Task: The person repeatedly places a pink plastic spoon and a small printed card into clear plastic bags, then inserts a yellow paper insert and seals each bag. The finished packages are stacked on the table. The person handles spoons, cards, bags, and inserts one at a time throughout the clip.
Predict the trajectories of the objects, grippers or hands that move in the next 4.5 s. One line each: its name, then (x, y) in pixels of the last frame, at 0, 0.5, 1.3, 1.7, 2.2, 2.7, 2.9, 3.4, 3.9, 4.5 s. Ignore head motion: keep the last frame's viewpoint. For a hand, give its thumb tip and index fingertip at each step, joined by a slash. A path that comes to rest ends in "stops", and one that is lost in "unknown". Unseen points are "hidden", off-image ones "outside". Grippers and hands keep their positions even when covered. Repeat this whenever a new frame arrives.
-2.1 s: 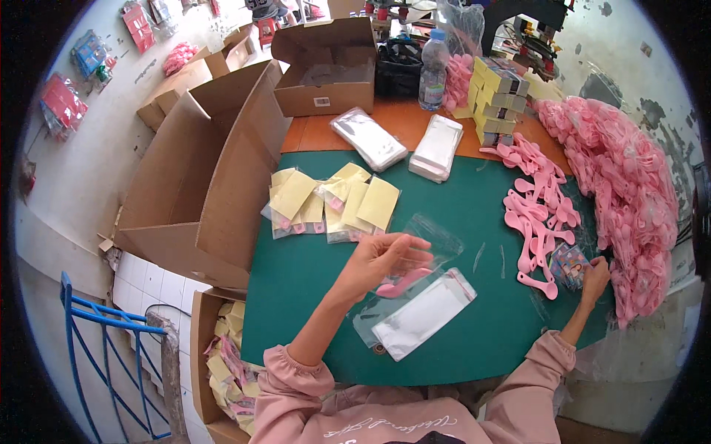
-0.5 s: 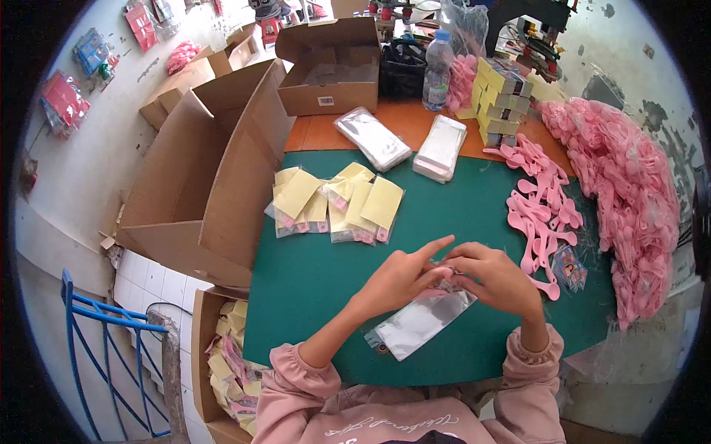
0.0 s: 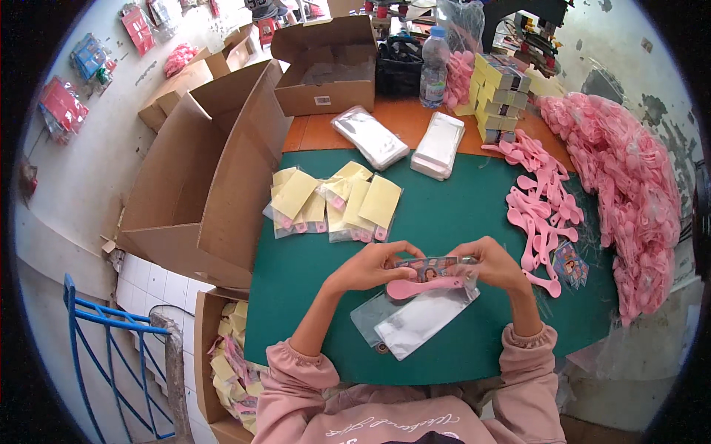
clear plastic bag: (431, 277) (415, 225) (417, 229) (418, 233) (419, 230) (418, 234) (418, 234) (419, 234) (416, 235) (424, 240)
pink plastic spoon: (422, 286) (426, 238) (427, 244) (428, 247) (430, 246) (431, 252) (427, 252) (429, 251) (425, 252) (438, 254)
printed card with yellow back: (429, 269) (413, 212) (416, 218) (416, 218) (418, 219) (417, 224) (417, 224) (418, 223) (414, 223) (422, 230)
left hand: (414, 278)/(419, 256) (411, 251)/(401, 234) (408, 269)/(397, 231) (407, 269)/(396, 234) (406, 267)/(389, 235) (411, 268)/(390, 229) (409, 268)/(390, 228) (409, 268)/(395, 235) (405, 269)/(394, 236) (416, 269)/(420, 266)
right hand: (453, 271)/(452, 266) (439, 272)/(434, 246) (419, 284)/(422, 277) (468, 268)/(472, 259) (411, 289)/(414, 280) (418, 295)/(420, 287) (438, 287)/(440, 282) (542, 213)/(537, 200) (475, 281)/(469, 275) (443, 274)/(445, 258)

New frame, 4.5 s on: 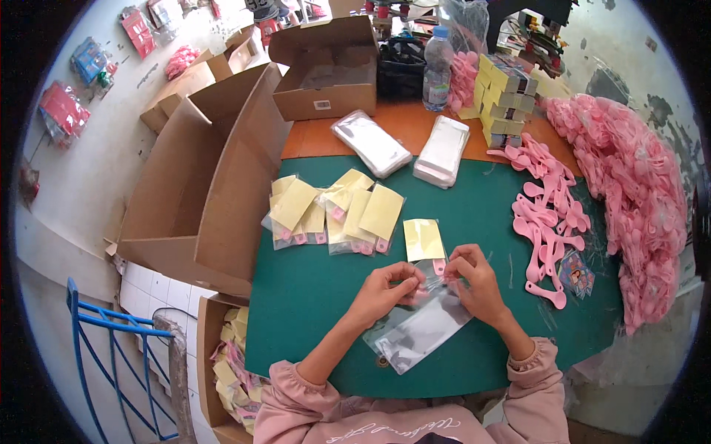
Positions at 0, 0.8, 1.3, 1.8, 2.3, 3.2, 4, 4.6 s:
clear plastic bag: (425, 251) (427, 254) (425, 256) (357, 215) stops
pink plastic spoon: (439, 265) (439, 277) (439, 278) (373, 235) stops
printed card with yellow back: (423, 240) (425, 248) (423, 248) (356, 207) stops
clear plastic bag: (374, 335) (374, 335) (374, 335) (374, 335) (403, 308) (417, 294) (414, 289) (419, 299)
pink plastic spoon: (548, 294) (548, 294) (548, 294) (535, 286) (528, 284) (425, 289) (394, 309) (399, 313)
printed card with yellow back: hidden hidden hidden hidden hidden (571, 275) (574, 267) (577, 262)
left hand: (416, 281)/(420, 277) (418, 289)/(410, 284) (416, 286)/(412, 273) (353, 251)/(349, 226) (420, 289)/(421, 277) (427, 279)/(435, 274) (420, 272)/(436, 275) (430, 274)/(443, 282)
right hand: (444, 286)/(447, 270) (445, 276)/(450, 275) (445, 275)/(445, 265) (536, 282)/(535, 264) (530, 283)/(530, 274) (452, 257)/(457, 247) (578, 266)/(588, 252) (583, 271)/(592, 263)

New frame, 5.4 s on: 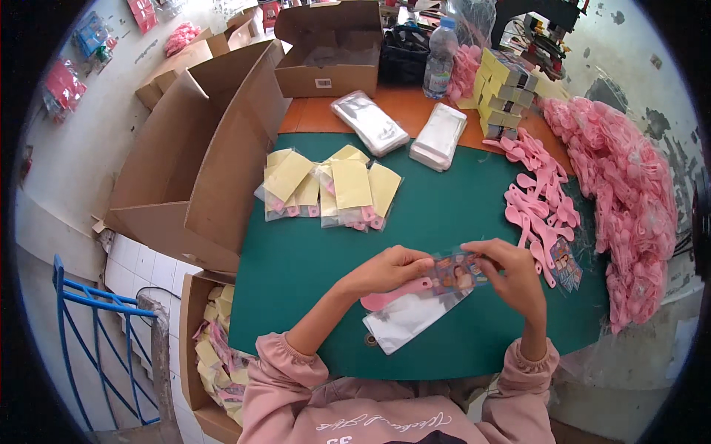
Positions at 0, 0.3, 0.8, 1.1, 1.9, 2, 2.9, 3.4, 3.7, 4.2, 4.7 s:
clear plastic bag: (420, 283) (417, 290) (420, 270) (420, 274) (420, 272) (420, 278) (430, 204) (423, 219) (421, 223) stops
pink plastic spoon: (394, 293) (397, 300) (405, 281) (406, 284) (407, 283) (407, 289) hidden hidden hidden (424, 247) hidden
printed card with yellow back: (458, 272) (442, 277) (420, 262) (423, 265) (424, 264) (423, 270) (430, 193) (422, 213) stops
left hand: (431, 263)/(433, 271) (427, 265)/(424, 232) (407, 264)/(408, 265) (408, 265)/(410, 265) (409, 262)/(418, 260) (412, 269)/(416, 267) (389, 243)/(383, 220) (395, 239)/(394, 227) (406, 256)/(407, 234) (398, 247)/(407, 236) (391, 241)/(403, 236)
right hand: (479, 261)/(474, 244) (436, 280)/(437, 267) (459, 265)/(458, 258) (462, 268)/(460, 264) (459, 261)/(451, 253) (446, 275)/(442, 269) (418, 253)/(420, 240) (411, 267)/(416, 260) (408, 277)/(412, 271) (557, 218)/(555, 219) (480, 272)/(463, 268)

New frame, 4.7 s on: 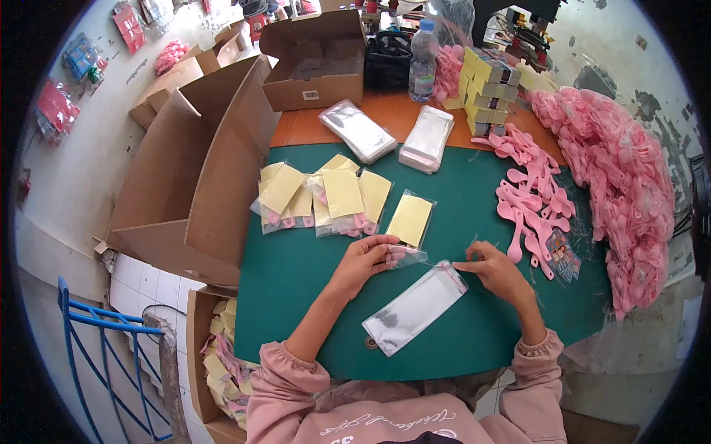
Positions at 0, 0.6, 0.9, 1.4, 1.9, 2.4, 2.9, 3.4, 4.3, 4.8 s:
clear plastic bag: (409, 226) (407, 225) (407, 226) (408, 226) (409, 225) (408, 229) (417, 235) (414, 237) (378, 219) (378, 219)
printed card with yellow back: (409, 220) (407, 219) (407, 219) (408, 219) (409, 218) (408, 221) (417, 232) (413, 234) (379, 217) (379, 217)
pink plastic spoon: hidden hidden hidden hidden hidden hidden hidden hidden (535, 246) (477, 249)
left hand: (385, 245)/(396, 240) (382, 243)/(392, 238) (384, 244)/(393, 239) (383, 244)/(393, 239) (382, 244)/(392, 240) (393, 254)/(403, 252) (405, 270)/(405, 258) (402, 262)/(396, 255) (429, 287)/(431, 274) (423, 273)/(418, 266)
right hand: (476, 269)/(458, 267) (452, 269)/(432, 266) (495, 245)/(477, 234) (496, 272)/(491, 258) (583, 192)/(588, 176) (484, 255)/(485, 221) (436, 261)/(438, 260) (433, 258)/(434, 247) (542, 258)/(547, 253) (494, 249)/(493, 236)

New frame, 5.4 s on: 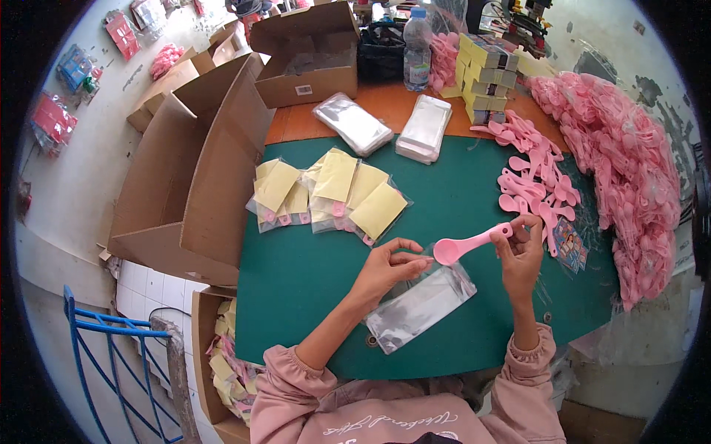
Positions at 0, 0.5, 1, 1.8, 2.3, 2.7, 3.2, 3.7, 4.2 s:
clear plastic bag: (417, 283) (425, 282) (422, 274) (416, 275) (412, 276) (405, 282) (407, 283) (418, 283) (442, 253)
pink plastic spoon: (471, 243) (450, 262) (403, 298) (398, 295) (394, 292) (391, 292) (394, 291) (415, 291) (439, 257)
printed card with yellow back: (570, 244) (570, 244) (558, 238) (537, 230) (483, 227) (462, 241) (455, 261) (433, 270) (437, 244)
left hand: (423, 262)/(419, 251) (431, 269)/(439, 264) (415, 251)/(438, 252) (421, 251)/(442, 252) (423, 250)/(442, 248) (422, 251)/(436, 253) (422, 253)/(437, 254) (419, 275)/(422, 233) (414, 260)/(406, 217)
right hand: (493, 233)/(511, 224) (470, 245)/(486, 235) (542, 233)/(529, 226) (548, 229)/(555, 210) (510, 217)/(511, 204) (489, 229)/(487, 219) (482, 243)/(478, 235) (442, 267)/(452, 260) (459, 249)/(462, 245)

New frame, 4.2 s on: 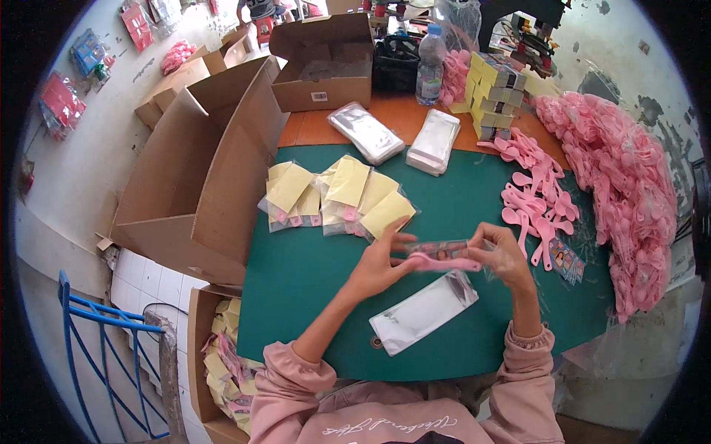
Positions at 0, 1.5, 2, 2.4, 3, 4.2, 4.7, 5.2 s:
clear plastic bag: (450, 256) (426, 243) (432, 241) (433, 239) (434, 242) (400, 225) stops
pink plastic spoon: (443, 264) (432, 264) (439, 263) (444, 257) (444, 265) (371, 225) stops
printed card with yellow back: (442, 251) (426, 233) (433, 233) (433, 231) (434, 237) (404, 224) stops
clear plastic bag: hidden hidden (427, 310) (427, 310) (427, 310) (427, 310) (429, 309) (428, 281)
pink plastic spoon: hidden hidden hidden hidden (516, 217) (516, 217) (513, 221) (465, 248)
left hand: (419, 265)/(413, 225) (410, 269)/(402, 237) (413, 272)/(423, 267) (416, 270)/(424, 260) (417, 272)/(410, 268) (439, 287)/(442, 266) (439, 284)/(440, 273) (434, 260)/(437, 245)
right hand: (462, 257)/(465, 253) (424, 307)/(431, 295) (524, 236)/(538, 195) (450, 272)/(451, 263) (450, 265)/(452, 266) (509, 231)/(520, 220) (515, 227)/(522, 216) (479, 256)/(470, 236)

